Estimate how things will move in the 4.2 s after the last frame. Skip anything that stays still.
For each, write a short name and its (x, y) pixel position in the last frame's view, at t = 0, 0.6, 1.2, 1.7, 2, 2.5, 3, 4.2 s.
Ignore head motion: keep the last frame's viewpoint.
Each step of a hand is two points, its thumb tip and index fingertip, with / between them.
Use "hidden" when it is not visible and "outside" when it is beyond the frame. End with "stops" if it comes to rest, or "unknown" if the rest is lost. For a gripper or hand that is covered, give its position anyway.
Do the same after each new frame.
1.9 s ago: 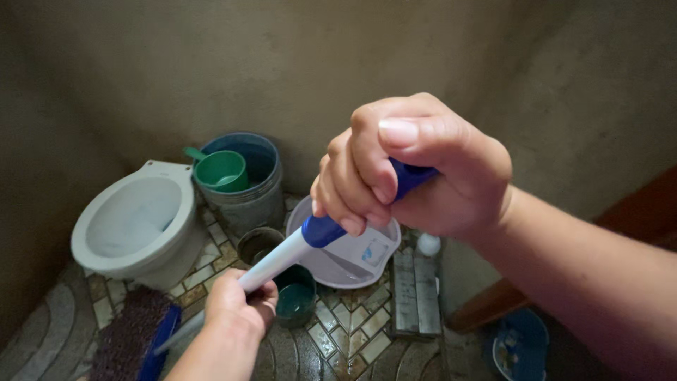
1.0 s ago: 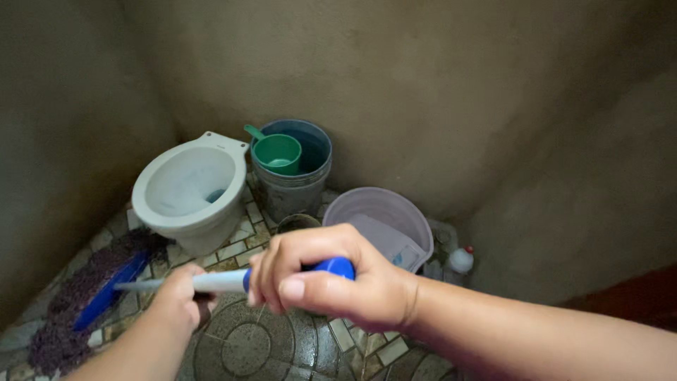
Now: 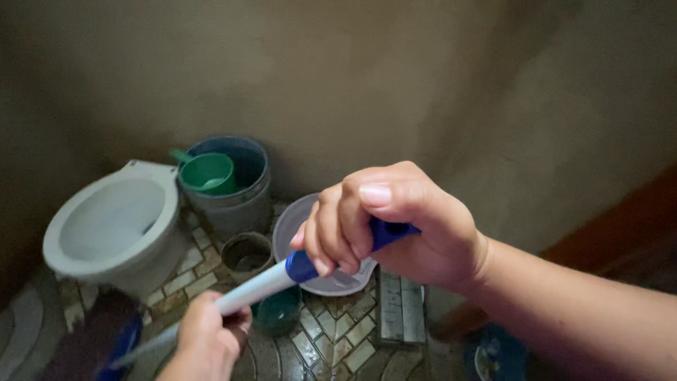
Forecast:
mop with white and blue handle and purple head: (238, 298) (114, 350) (154, 350) (201, 360) (139, 378) (83, 380) (177, 373) outside
left hand: (218, 297)/(220, 298) (124, 335)/(122, 335) (158, 330)/(159, 333) (207, 319)/(203, 327) (165, 336)/(163, 344) (112, 345)/(114, 350) (178, 331)/(199, 337) outside
right hand: (371, 193)/(372, 263) (148, 330)/(177, 366) (208, 307)/(241, 349) (331, 352)/outside outside outside (271, 362)/(300, 352) outside

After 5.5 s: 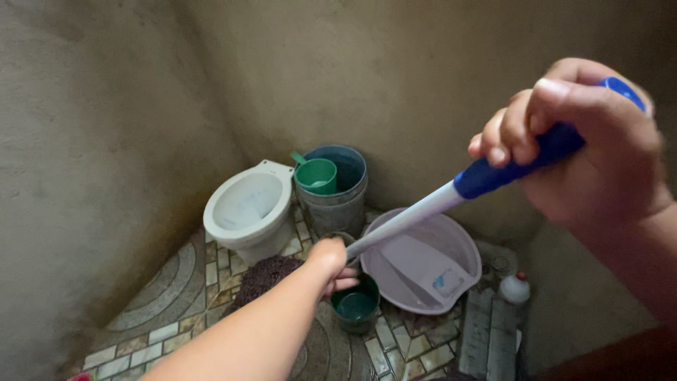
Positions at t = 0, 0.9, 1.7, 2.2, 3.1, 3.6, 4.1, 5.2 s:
mop with white and blue handle and purple head: (358, 247) (330, 270) (308, 227) (311, 242) (279, 252) (187, 264) (187, 290) (131, 288)
left hand: (342, 243)/(346, 248) (349, 276)/(345, 277) (334, 229)/(328, 231) (335, 241)/(328, 247) (310, 250)/(306, 254) (230, 255)/(229, 255) (231, 285)/(212, 281) (180, 288)/(183, 290)
right hand: (546, 91)/(542, 129) (527, 49)/(527, 98) (380, 128)/(403, 166) (455, 18)/(462, 76) outside/(379, 41) (181, 115)/(214, 140) (201, 238)/(220, 247) (101, 256)/(126, 268)

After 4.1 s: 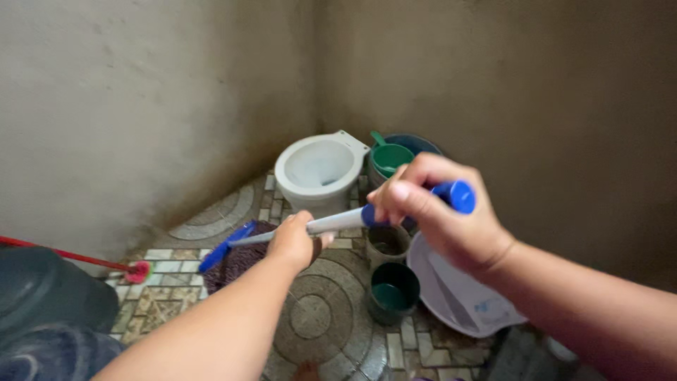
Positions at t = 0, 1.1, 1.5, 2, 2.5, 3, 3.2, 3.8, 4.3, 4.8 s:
mop with white and blue handle and purple head: (317, 225) (267, 205) (232, 171) (239, 155) (234, 165) (322, 189) (379, 202) (371, 214) (279, 200) (285, 215)
left hand: (329, 237)/(312, 226) (280, 221)/(282, 223) (251, 184)/(255, 194) (269, 173)/(263, 180) (263, 192)/(256, 191) (340, 209)/(335, 210) (387, 222)/(381, 223) (372, 233)/(367, 238) (293, 221)/(291, 224) (299, 235)/(296, 237)
right hand: (402, 186)/(410, 201) (311, 169)/(321, 187) (254, 134)/(260, 148) (267, 99)/(277, 122) (261, 114)/(266, 131) (420, 117)/(421, 146) (539, 109)/(535, 142) (521, 132)/(518, 157) (323, 154)/(331, 175) (329, 183)/(337, 204)

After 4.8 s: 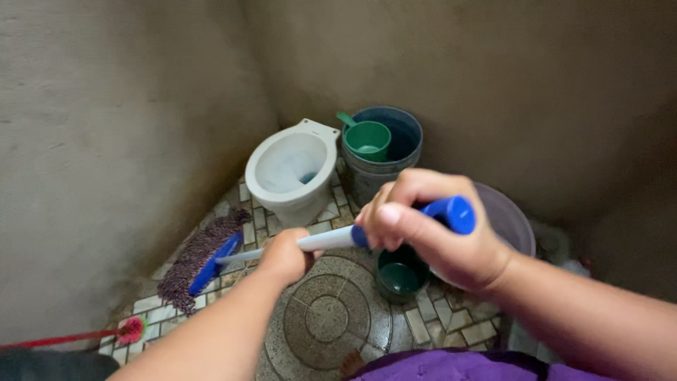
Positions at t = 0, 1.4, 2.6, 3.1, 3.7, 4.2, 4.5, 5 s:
mop with white and blue handle and purple head: (309, 243) (380, 231) (312, 219) (322, 218) (441, 226) (600, 175) (534, 163) (451, 77)
left hand: (318, 251)/(315, 253) (367, 246)/(365, 245) (321, 231)/(314, 229) (327, 233)/(319, 228) (414, 245)/(413, 233) (590, 191)/(563, 208) (536, 182)/(516, 198) (493, 60)/(472, 98)
right hand: (387, 212)/(401, 233) (609, 96)/(601, 123) (437, 100)/(438, 122) (409, 147)/(406, 156) outside/(676, 143) outside (598, 93)/(572, 84) (462, 183)/(449, 163)

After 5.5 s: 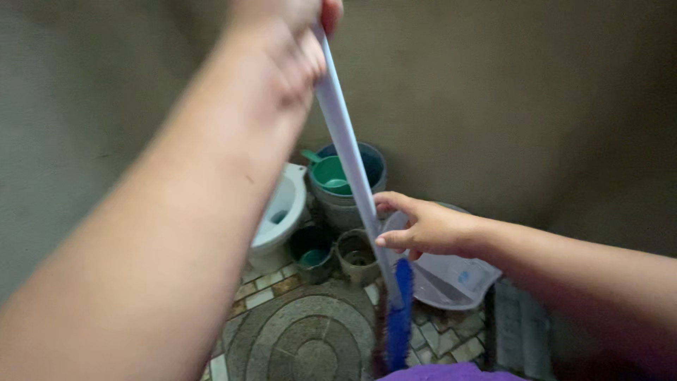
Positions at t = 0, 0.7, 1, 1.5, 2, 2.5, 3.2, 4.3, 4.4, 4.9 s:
mop with white and blue handle and purple head: (341, 127) (368, 122) (351, 126) (407, 127) (355, 111) (382, 102) (392, 128) (369, 94) (366, 90) (407, 107)
left hand: outside outside (352, 32)/(350, 64) outside/(382, 7) (380, 93)/(375, 114) outside/(383, 20) outside/(398, 17) (383, 22)/(383, 41) (390, 58)/(387, 77) (433, 90)/(433, 114)
right hand: (377, 241)/(369, 206) (402, 174)/(394, 164) (444, 191)/(438, 191) (461, 193)/(449, 193) (446, 189)/(437, 188) (376, 152)/(381, 143) (389, 171)/(391, 170) (388, 150)/(381, 133) (395, 154)/(387, 137) (436, 134)/(431, 87)

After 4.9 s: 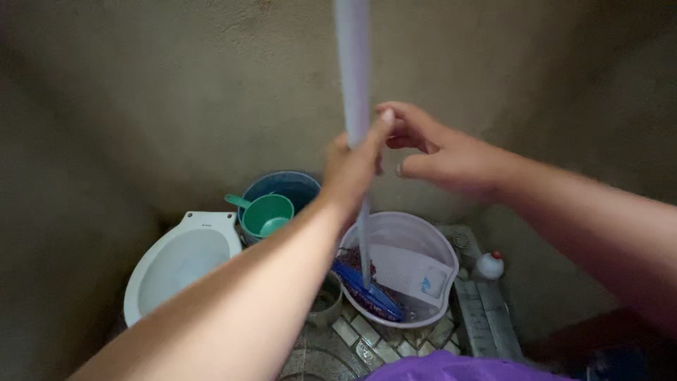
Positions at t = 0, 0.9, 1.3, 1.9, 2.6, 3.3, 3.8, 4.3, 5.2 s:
mop with white and blue handle and purple head: (359, 138) (386, 140) (367, 126) (357, 152) (351, 129) (364, 143) (349, 96) (354, 155) (345, 97)
left hand: (387, 115)/(390, 139) (413, 107)/(402, 123) outside/(389, 41) (391, 126)/(381, 157) outside (399, 136)/(398, 157) outside/(353, 29) (399, 146)/(385, 171) outside/(336, 23)
right hand: (404, 168)/(382, 109) (389, 192)/(378, 166) (362, 154)/(355, 150) (361, 218)/(354, 193) (345, 121)/(323, 103) (376, 202)/(376, 192) (343, 146)/(347, 143) (371, 207)/(366, 179) (344, 141)/(342, 113)

